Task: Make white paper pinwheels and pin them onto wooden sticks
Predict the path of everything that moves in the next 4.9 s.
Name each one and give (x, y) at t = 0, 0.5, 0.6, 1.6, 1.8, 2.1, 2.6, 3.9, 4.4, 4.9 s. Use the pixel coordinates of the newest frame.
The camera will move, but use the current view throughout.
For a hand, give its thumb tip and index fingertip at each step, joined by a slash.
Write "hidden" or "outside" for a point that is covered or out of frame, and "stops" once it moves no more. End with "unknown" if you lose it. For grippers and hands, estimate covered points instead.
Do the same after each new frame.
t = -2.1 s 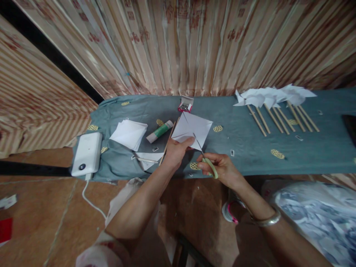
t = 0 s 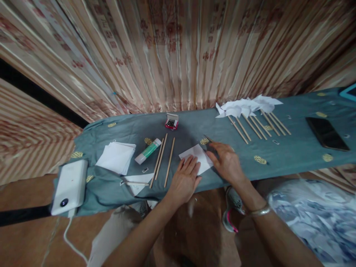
green and white glue stick: (150, 150) (150, 150) (150, 150) (150, 150) (150, 150) (150, 150) (150, 150) (150, 151) (165, 151) (196, 161)
white glue stick cap: (140, 159) (140, 159) (140, 159) (140, 159) (140, 159) (140, 159) (140, 159) (141, 159) (154, 165) (178, 175)
left hand: (200, 177)/(201, 165) (201, 178)/(200, 165) (201, 178)/(200, 165) (199, 184)/(199, 164) (198, 183)/(193, 164) (197, 184)/(194, 166) (197, 185)/(197, 169) (147, 160)/(143, 149) (159, 163)/(160, 159) (185, 177)/(185, 173)
right hand: (210, 151)/(209, 144) (197, 144)/(197, 140) (198, 142)/(198, 141) (200, 158)/(203, 145) (200, 158)/(204, 145) (195, 158)/(201, 145) (195, 155)/(203, 141) (197, 153)/(200, 141) (189, 161)/(189, 150) (196, 164)/(197, 165)

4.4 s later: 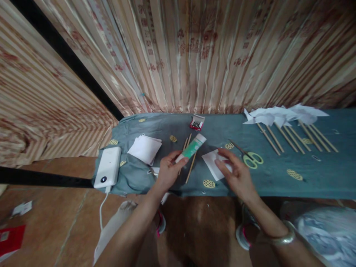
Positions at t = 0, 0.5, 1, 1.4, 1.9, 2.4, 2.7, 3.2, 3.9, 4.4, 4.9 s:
green and white glue stick: (192, 148) (224, 162) (247, 158) (252, 153) (241, 154) (233, 156) (233, 155) (231, 154) (228, 156) (229, 157) (231, 157)
white glue stick cap: (181, 159) (206, 172) (175, 151) (179, 150) stops
left hand: (187, 158)/(186, 155) (215, 173)/(212, 171) (180, 150)/(179, 146) (186, 149)/(185, 139) (225, 187)/(225, 169) (225, 187)/(224, 169) (225, 188)/(224, 169) (225, 187)/(223, 170) stops
right hand: (217, 161)/(216, 150) (227, 163)/(225, 165) (247, 157)/(243, 158) (249, 153)/(247, 155) (229, 159)/(231, 155) (224, 161)/(227, 157) (223, 161)/(227, 158) (221, 160)/(225, 157) (219, 162)/(223, 158) (220, 163)/(224, 160) (221, 163)/(225, 160)

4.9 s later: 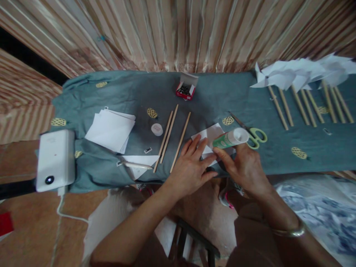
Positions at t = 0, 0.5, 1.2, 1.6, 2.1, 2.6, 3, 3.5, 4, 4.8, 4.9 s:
right hand: (216, 149)/(221, 143) (217, 151)/(222, 145) (217, 146)/(223, 141) (216, 144)/(221, 141) (213, 145)/(219, 139) (213, 148)/(218, 141) (216, 149)/(221, 145) (217, 146)/(222, 140) (214, 143)/(219, 135) (216, 148)/(220, 141) (217, 148)/(220, 140)

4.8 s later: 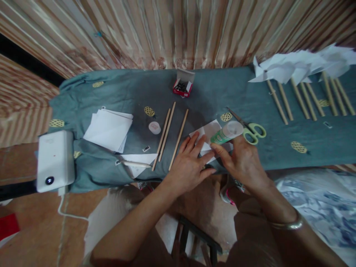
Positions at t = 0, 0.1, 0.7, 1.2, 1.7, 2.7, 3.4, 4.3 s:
green and white glue stick: (225, 134) (225, 135) (271, 121) (255, 123) (228, 129) (212, 136) (203, 141) (155, 129)
white glue stick cap: (155, 128) (155, 128) (155, 128) (154, 127) (169, 136) (184, 145) (179, 149) hidden
left hand: (214, 171)/(215, 153) (213, 171)/(215, 153) (212, 168)/(217, 151) (171, 137)/(171, 120) (172, 143)/(169, 131) (187, 156)/(182, 139) (182, 156)/(181, 143) (161, 144)/(157, 129)
right hand: (213, 145)/(218, 138) (214, 145)/(218, 137) (252, 124)/(256, 125) (253, 120)/(249, 124) (238, 127)/(235, 127) (218, 138)/(216, 137) (203, 143)/(205, 143) (229, 157)/(222, 148)

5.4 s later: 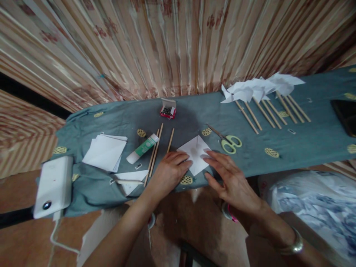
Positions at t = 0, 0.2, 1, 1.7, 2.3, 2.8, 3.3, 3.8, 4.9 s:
white paper square with diagonal cuts: (195, 154) (196, 154) (199, 160) (198, 158) (198, 158) (198, 158) (198, 157) (197, 156) (193, 163)
left hand: (189, 169)/(192, 164) (190, 167)/(192, 165) (200, 179)/(203, 178) (199, 176)/(203, 174) (199, 174)/(203, 173) (199, 174)/(203, 173) (198, 173)/(202, 174) (197, 174)/(201, 173) (197, 181)/(197, 180)
right hand: (208, 174)/(201, 160) (210, 171)/(202, 158) (206, 175)/(203, 174) (204, 170)/(204, 172) (205, 170)/(204, 171) (206, 170)/(203, 168) (207, 173)/(196, 166) (206, 171)/(195, 165) (209, 178)/(199, 169)

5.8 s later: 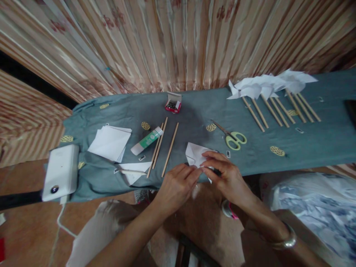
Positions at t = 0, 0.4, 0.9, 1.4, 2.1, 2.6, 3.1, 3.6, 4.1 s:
left hand: (197, 178)/(202, 171) (197, 179)/(201, 176) (197, 178)/(201, 175) (198, 178)/(201, 176) (198, 177)/(201, 175) (197, 178)/(200, 176) (195, 177)/(198, 176) (190, 171)/(195, 167) (199, 181)/(199, 178)
right hand: (204, 168)/(201, 169) (203, 168)/(202, 168) (204, 168)/(202, 168) (204, 168)/(201, 168) (203, 169)/(197, 164) (203, 174)/(192, 164) (214, 165)/(201, 153) (210, 167)/(205, 157) (207, 177)/(204, 165)

